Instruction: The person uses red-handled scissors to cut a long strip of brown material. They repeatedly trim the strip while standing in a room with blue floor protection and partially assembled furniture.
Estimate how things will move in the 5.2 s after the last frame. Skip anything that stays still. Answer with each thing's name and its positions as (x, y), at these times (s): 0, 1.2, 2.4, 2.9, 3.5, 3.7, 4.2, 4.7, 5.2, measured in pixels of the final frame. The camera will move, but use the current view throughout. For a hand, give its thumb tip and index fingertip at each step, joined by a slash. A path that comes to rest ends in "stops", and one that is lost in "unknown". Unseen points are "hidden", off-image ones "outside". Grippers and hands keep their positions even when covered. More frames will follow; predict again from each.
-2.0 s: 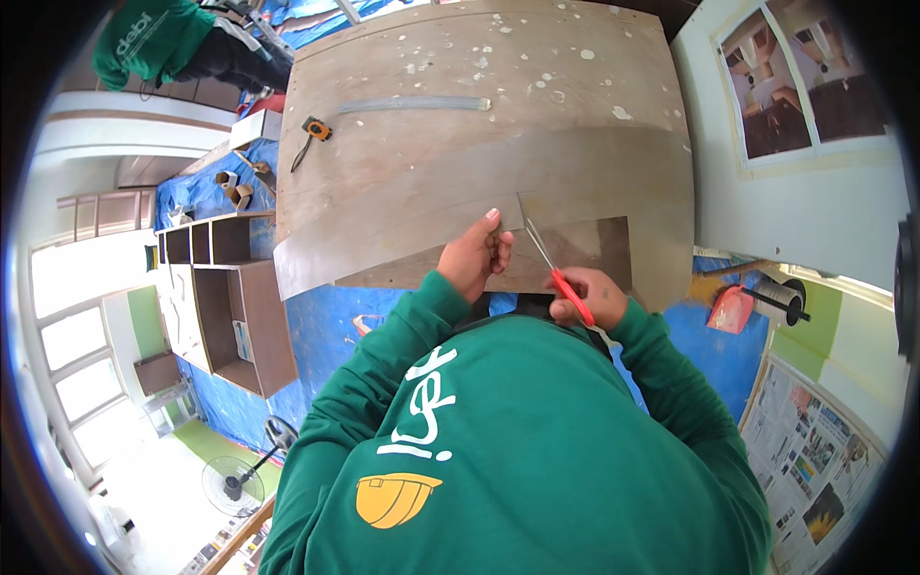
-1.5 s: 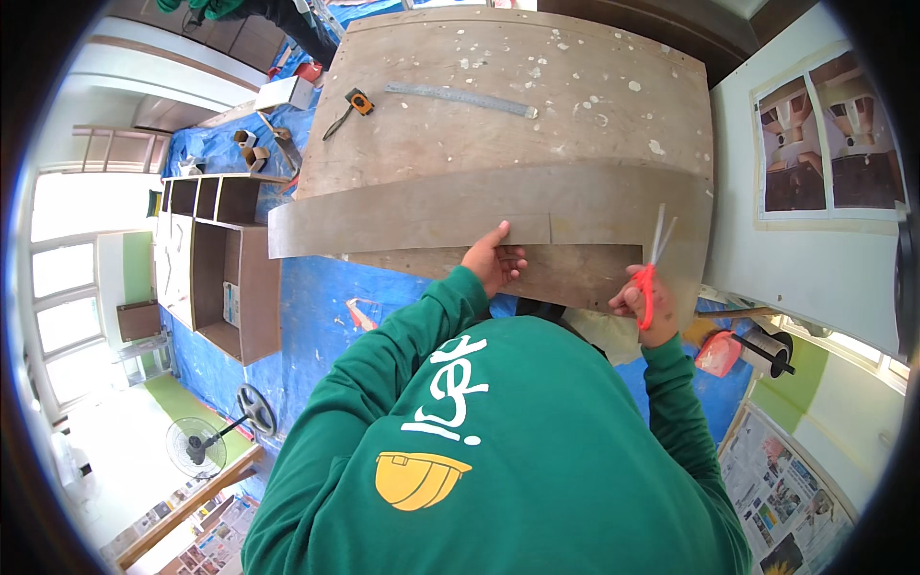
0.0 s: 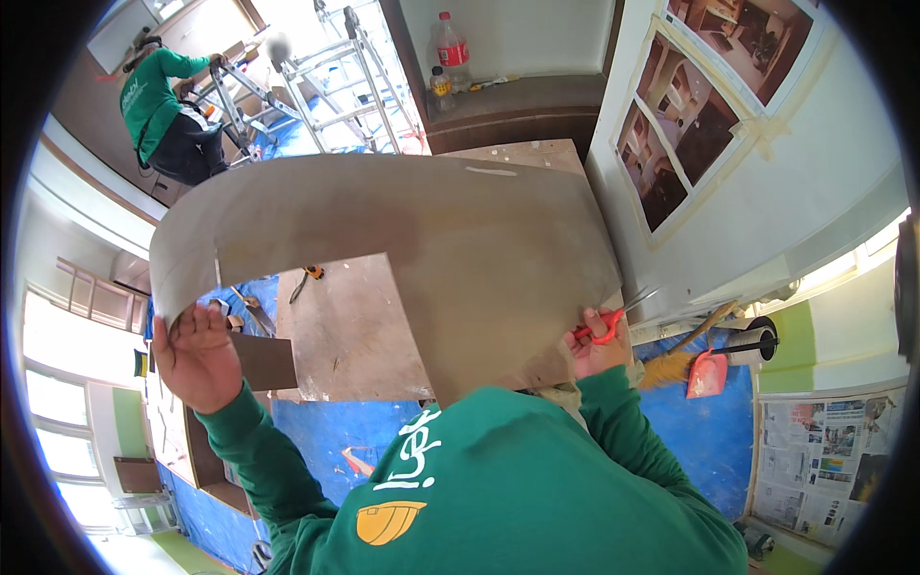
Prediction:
red-handled scissors: (614, 318) outside (561, 289) (547, 288) (562, 393) (550, 452) (567, 494) (555, 523) (520, 562)
long brown laminate strip: (431, 216) (459, 150) (466, 239) (453, 274) (456, 288) (441, 302) (437, 300) (408, 385) (397, 409)
left hand: (156, 323)/(173, 301) (385, 265)/(409, 257) (424, 370)/(433, 368) (357, 444)/(357, 436) (377, 441)/(376, 436) (367, 450)/(367, 446) (358, 467)/(360, 463) (338, 496)/(344, 494) (332, 505)/(347, 498)
right hand: (593, 312)/(602, 309) (564, 1)/outside (545, 301)/(555, 286) (532, 305)/(541, 289) (542, 407)/(559, 390) (529, 463)/(549, 448) (544, 498)/(563, 488) (537, 530)/(556, 516) (506, 564)/(517, 554)

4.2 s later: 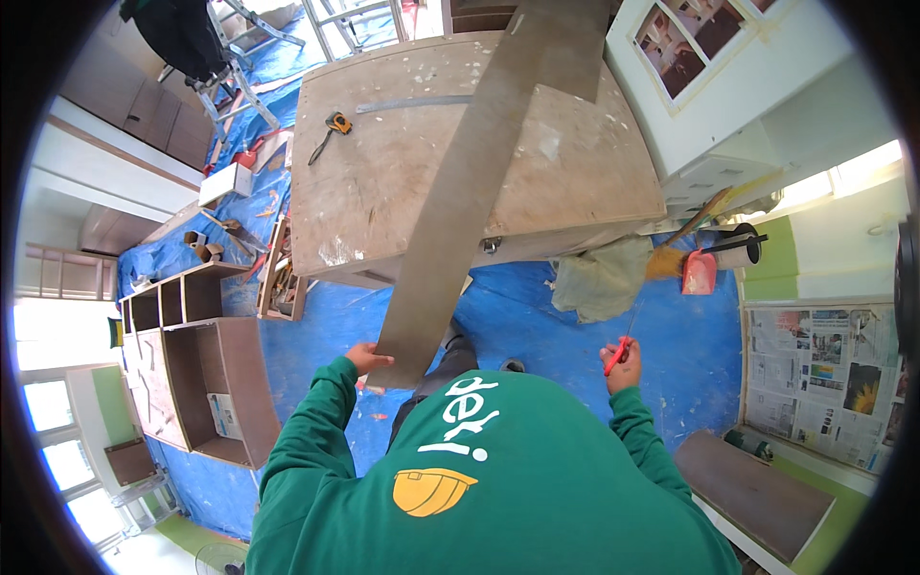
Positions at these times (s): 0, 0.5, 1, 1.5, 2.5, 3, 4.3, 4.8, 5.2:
red-handled scissors: (624, 345) (605, 391) (575, 445) (494, 496) (485, 510) hidden hidden hidden hidden
long brown laminate strip: (484, 144) (473, 213) (458, 244) (456, 266) (469, 251) (479, 170) (485, 155) (488, 152) (491, 165)
left hand: (388, 354)/(388, 352) (381, 380)/(385, 379) (389, 377)/(404, 367) (400, 393)/(412, 392) (405, 405)/(412, 403) (407, 390)/(414, 388) (418, 389)/(424, 387) stops
right hand: (603, 351)/(618, 340) (590, 401)/(603, 386) (563, 448)/(568, 437) (480, 501)/(492, 490) (473, 515)/(478, 505) (486, 449)/(487, 451) (494, 438)/(500, 440) (498, 437)/(505, 440) (501, 450)/(509, 453)

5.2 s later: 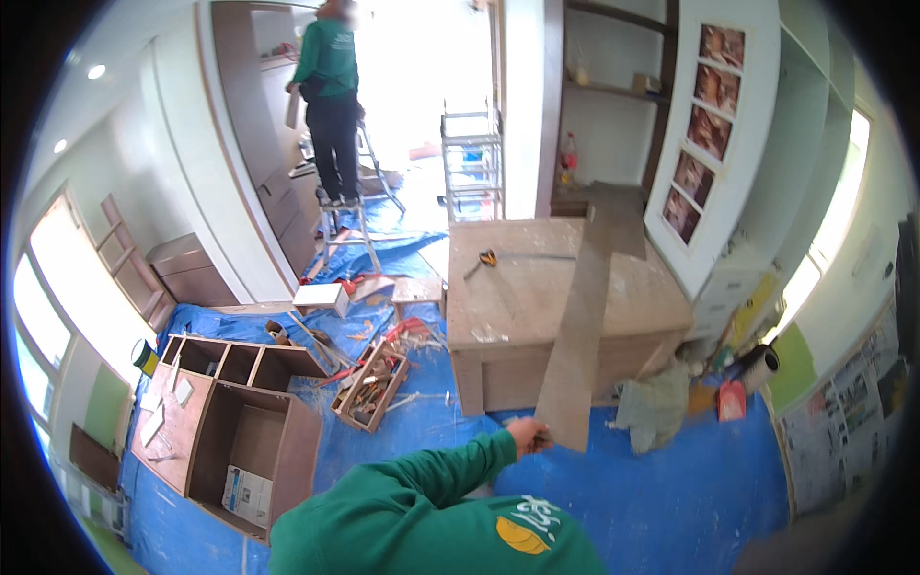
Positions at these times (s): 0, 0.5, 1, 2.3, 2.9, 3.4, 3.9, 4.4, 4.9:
red-handled scissors: hidden (583, 558) (568, 519) (563, 472) stops
long brown laminate strip: (589, 285) (587, 338) (573, 394) (565, 408) stops
left hand: (546, 425)/(548, 428) (548, 430)/(549, 432) (555, 442)/(558, 445) stops
right hand: (592, 518)/(597, 526) (575, 564)/(573, 567) (554, 530)/(554, 528) (549, 472)/(548, 485) (550, 466)/(548, 478) stops

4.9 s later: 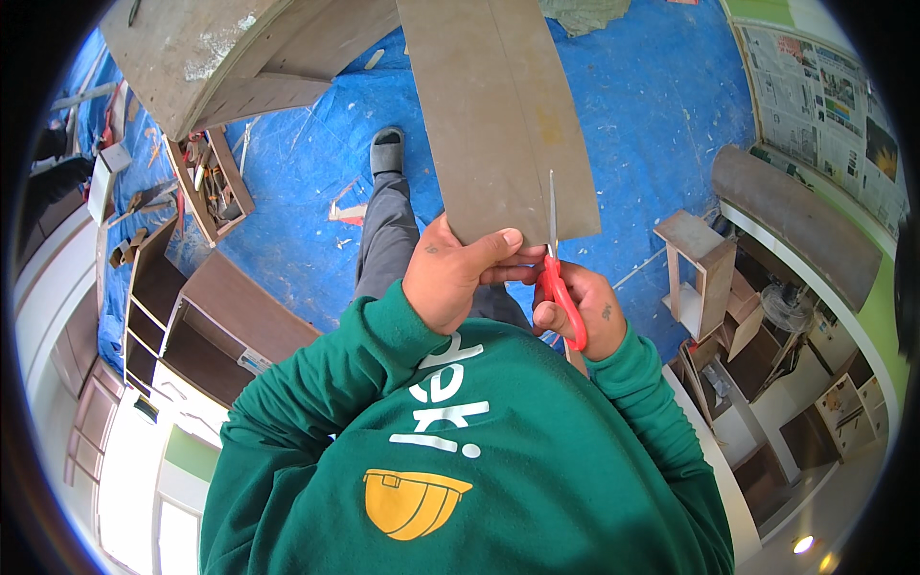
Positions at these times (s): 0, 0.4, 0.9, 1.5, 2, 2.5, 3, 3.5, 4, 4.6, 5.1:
red-handled scissors: (553, 263) (552, 263) (549, 264) (547, 267) (550, 265) (543, 262) (540, 259) (540, 260) (540, 260) (535, 255) (531, 253)
left hand: (514, 232)/(523, 214) (513, 234)/(521, 212) (513, 232)/(520, 213) (509, 235)/(517, 216) (507, 226)/(509, 230) (501, 230)/(503, 234) (499, 225)/(499, 238) (499, 229)/(501, 227) (500, 232)/(503, 231) (495, 231)/(498, 232) (457, 219)/(445, 197)
right hand: (537, 318)/(526, 269) (534, 316)/(531, 284) (531, 316)/(528, 287) (525, 318)/(525, 292) (524, 318)/(530, 293) (523, 314)/(523, 289) (518, 311)/(519, 290) (515, 312)/(519, 292) (514, 310)/(520, 293) (510, 302)/(513, 290) (505, 295)/(518, 294)

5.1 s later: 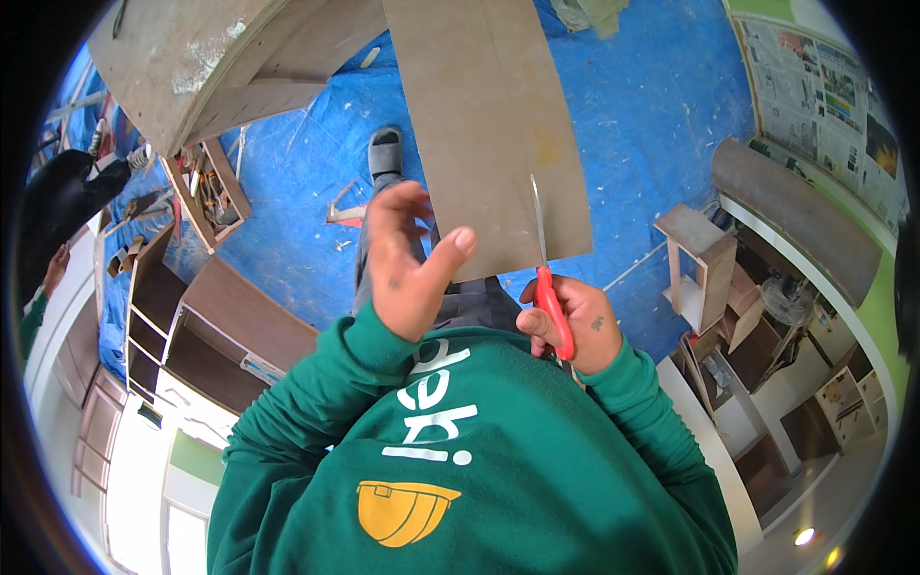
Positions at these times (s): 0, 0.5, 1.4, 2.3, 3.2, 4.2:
red-handled scissors: (543, 270) (537, 267) (522, 262) (526, 273) stops
long brown laminate strip: (486, 122) (483, 125) (460, 121) (465, 125) stops
left hand: (470, 240)/(456, 215) (492, 274)/(509, 240) (481, 276)/(496, 247) (467, 234)/(475, 221) (483, 253)/(494, 246) (480, 256)/(493, 250)
right hand: (519, 315)/(530, 310) (514, 308)/(520, 305) (504, 298)/(506, 303) (499, 315)/(503, 304) (503, 314)/(489, 290) (494, 321)/(485, 292)

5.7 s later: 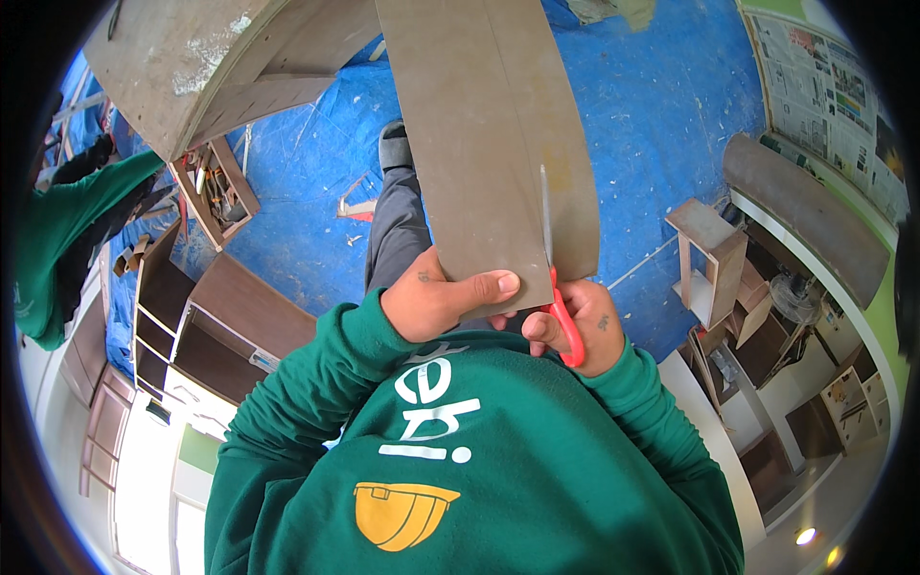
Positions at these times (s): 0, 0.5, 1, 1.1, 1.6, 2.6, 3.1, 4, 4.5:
red-handled scissors: (553, 273) (552, 273) (547, 277) (548, 293) (603, 334) (565, 279) (669, 304) (712, 417) (678, 329)
long brown laminate strip: (489, 137) (490, 136) (482, 130) (479, 123) (496, 103) outside hidden hidden hidden
left hand: (515, 278)/(521, 265) (512, 278)/(522, 266) (505, 261)/(516, 254) (500, 256)/(514, 250) (490, 249)/(530, 248) (418, 183)/(437, 183) (436, 169)/(463, 167) (464, 163)/(477, 150) (452, 151)/(473, 151)
right hand: (526, 325)/(512, 303) (523, 325)/(510, 306) (521, 331)/(510, 299) (533, 355)/(523, 308) (589, 363)/(593, 330) (567, 297)/(568, 288) (681, 317)/(668, 298) (706, 426)/(717, 407) (670, 346)/(671, 320)

